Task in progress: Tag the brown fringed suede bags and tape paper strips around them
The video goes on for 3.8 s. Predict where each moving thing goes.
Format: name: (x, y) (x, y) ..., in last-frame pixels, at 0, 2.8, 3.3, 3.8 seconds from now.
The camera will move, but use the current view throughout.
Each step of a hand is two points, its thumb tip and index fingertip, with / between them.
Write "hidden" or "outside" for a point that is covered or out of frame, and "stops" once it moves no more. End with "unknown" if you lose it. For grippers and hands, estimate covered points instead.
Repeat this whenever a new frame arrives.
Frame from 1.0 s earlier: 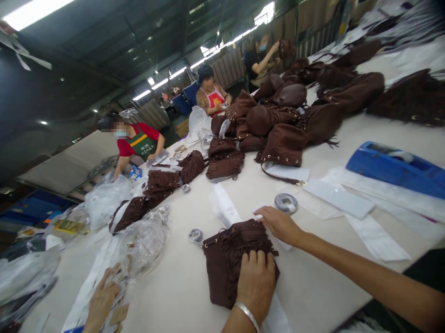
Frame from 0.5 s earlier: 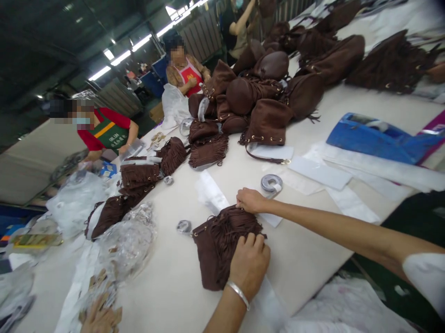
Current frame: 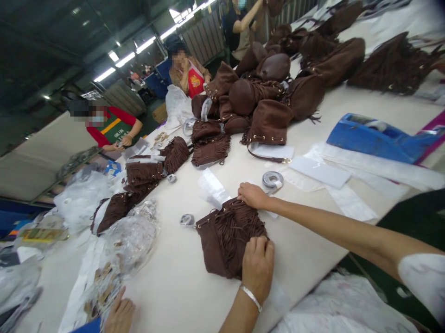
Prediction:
brown fringed suede bag: (231, 240) (230, 213) (230, 213) hidden
brown fringed suede bag: (270, 123) (254, 121) (248, 122) hidden
right hand: (240, 197)/(240, 197) (263, 123)/(254, 116) (261, 105)/(256, 102) (173, 156)/(169, 152)

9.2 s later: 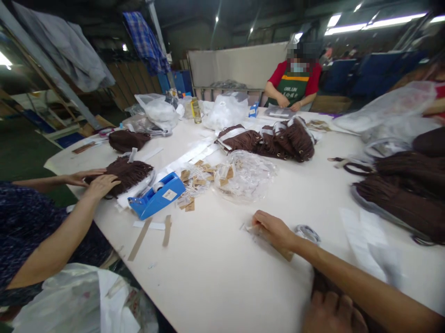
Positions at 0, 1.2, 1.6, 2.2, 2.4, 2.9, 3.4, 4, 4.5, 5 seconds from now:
brown fringed suede bag: (348, 305) (348, 305) (348, 305) (348, 305) (348, 305) outside (393, 331) (386, 324) (386, 323) (385, 327)
kraft hang tag with string and clear packet: (278, 246) (303, 233) (303, 233) (357, 292) (342, 305) (323, 292) (322, 290) (316, 280) stops
left hand: outside/(352, 314) (325, 249)/(324, 256) (317, 255)/(308, 262) (360, 316)/(358, 323) (332, 278)/(332, 283) (313, 256)/(316, 255) (304, 250)/(306, 249) (301, 246)/(304, 248) stops
right hand: (256, 225)/(256, 228) (330, 247)/(323, 253) (322, 259)/(316, 263) (393, 308)/(399, 318) (343, 274)/(345, 284) (335, 259)/(334, 267) (333, 256)/(332, 265) (335, 260)/(317, 253) (334, 257)/(317, 252) (327, 255)/(314, 253)

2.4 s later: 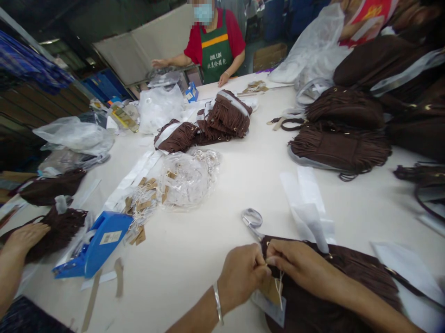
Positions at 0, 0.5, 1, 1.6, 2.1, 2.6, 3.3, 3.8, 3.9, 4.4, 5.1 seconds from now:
brown fringed suede bag: (330, 294) (330, 288) (328, 277) (324, 270) (322, 270) (321, 273) (315, 280) (320, 285) (321, 289) (319, 293) (317, 287)
kraft hang tag with string and clear packet: (270, 294) (264, 279) (263, 276) (259, 266) (258, 266) (257, 267) (261, 267) (262, 267) (262, 268) (253, 268) (260, 257)
left hand: (264, 266)/(263, 272) (256, 242)/(259, 238) (250, 238)/(253, 234) (246, 235)/(249, 235) (246, 236)/(249, 235) (246, 235)/(249, 234) (250, 250)/(249, 242) (249, 243)/(253, 247) (250, 247)/(254, 248) (237, 249)/(241, 252) (252, 238)/(251, 242)
right hand: (271, 258)/(275, 267) (270, 239)/(272, 245) (269, 236)/(271, 244) (275, 236)/(260, 235) (273, 234)/(258, 235) (268, 234)/(258, 237) (257, 234)/(255, 237) (262, 237)/(253, 235) (262, 237)/(253, 235) (255, 240)/(248, 240) (253, 234)/(252, 236)

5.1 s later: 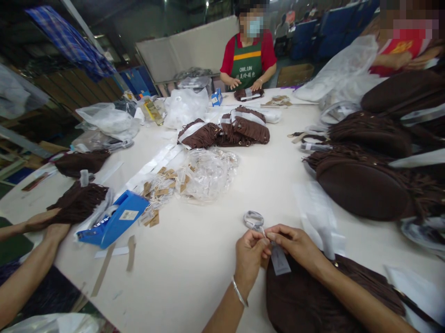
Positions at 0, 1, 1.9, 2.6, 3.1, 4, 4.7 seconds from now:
brown fringed suede bag: (330, 296) (334, 306) (327, 295) (326, 267) (334, 302) outside outside
kraft hang tag with string and clear packet: (274, 257) (273, 254) (264, 233) (266, 234) (233, 271) (242, 265) (242, 265)
left hand: (269, 238)/(266, 242) (258, 238)/(257, 243) (255, 236)/(255, 225) (262, 237)/(264, 228) (228, 265)/(232, 262) (319, 273)/(314, 250) (270, 304)/(288, 319)
right hand: (269, 234)/(266, 237) (296, 249)/(273, 238) (269, 233)/(270, 239) (271, 242)/(258, 230) (277, 242)/(266, 230) (356, 280)/(343, 269) (362, 281)/(346, 274)

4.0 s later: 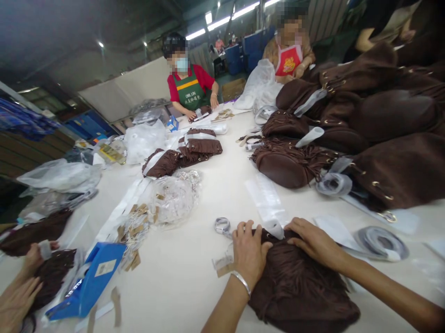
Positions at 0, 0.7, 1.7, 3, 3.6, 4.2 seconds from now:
brown fringed suede bag: (298, 285) (294, 280) (278, 261) (274, 249) (275, 247) (285, 250)
small coiled strap in plastic wrap: (222, 225) (222, 225) (227, 223) (245, 218) (251, 218) (255, 228)
left hand: (268, 243)/(262, 228) (234, 284)/(248, 289) (229, 232)/(225, 232) (235, 232)/(238, 237) (252, 239)/(255, 241) (250, 238)/(255, 239)
right hand: (289, 237)/(283, 233) (291, 236)/(286, 236) (257, 231)/(254, 233) (243, 225)/(241, 222) (252, 223)/(248, 221) (265, 240)/(258, 240)

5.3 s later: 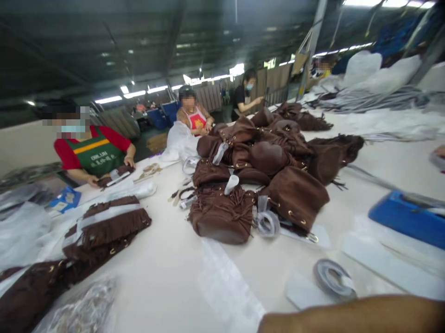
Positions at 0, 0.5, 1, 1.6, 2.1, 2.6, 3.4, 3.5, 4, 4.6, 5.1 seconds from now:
large coiled strap in plastic wrap: (334, 278) (334, 278) (332, 270) outside hidden hidden hidden hidden hidden hidden hidden
right hand: outside (303, 292)/(295, 293) (334, 265)/(339, 264) outside/(263, 329) outside outside outside outside outside outside outside

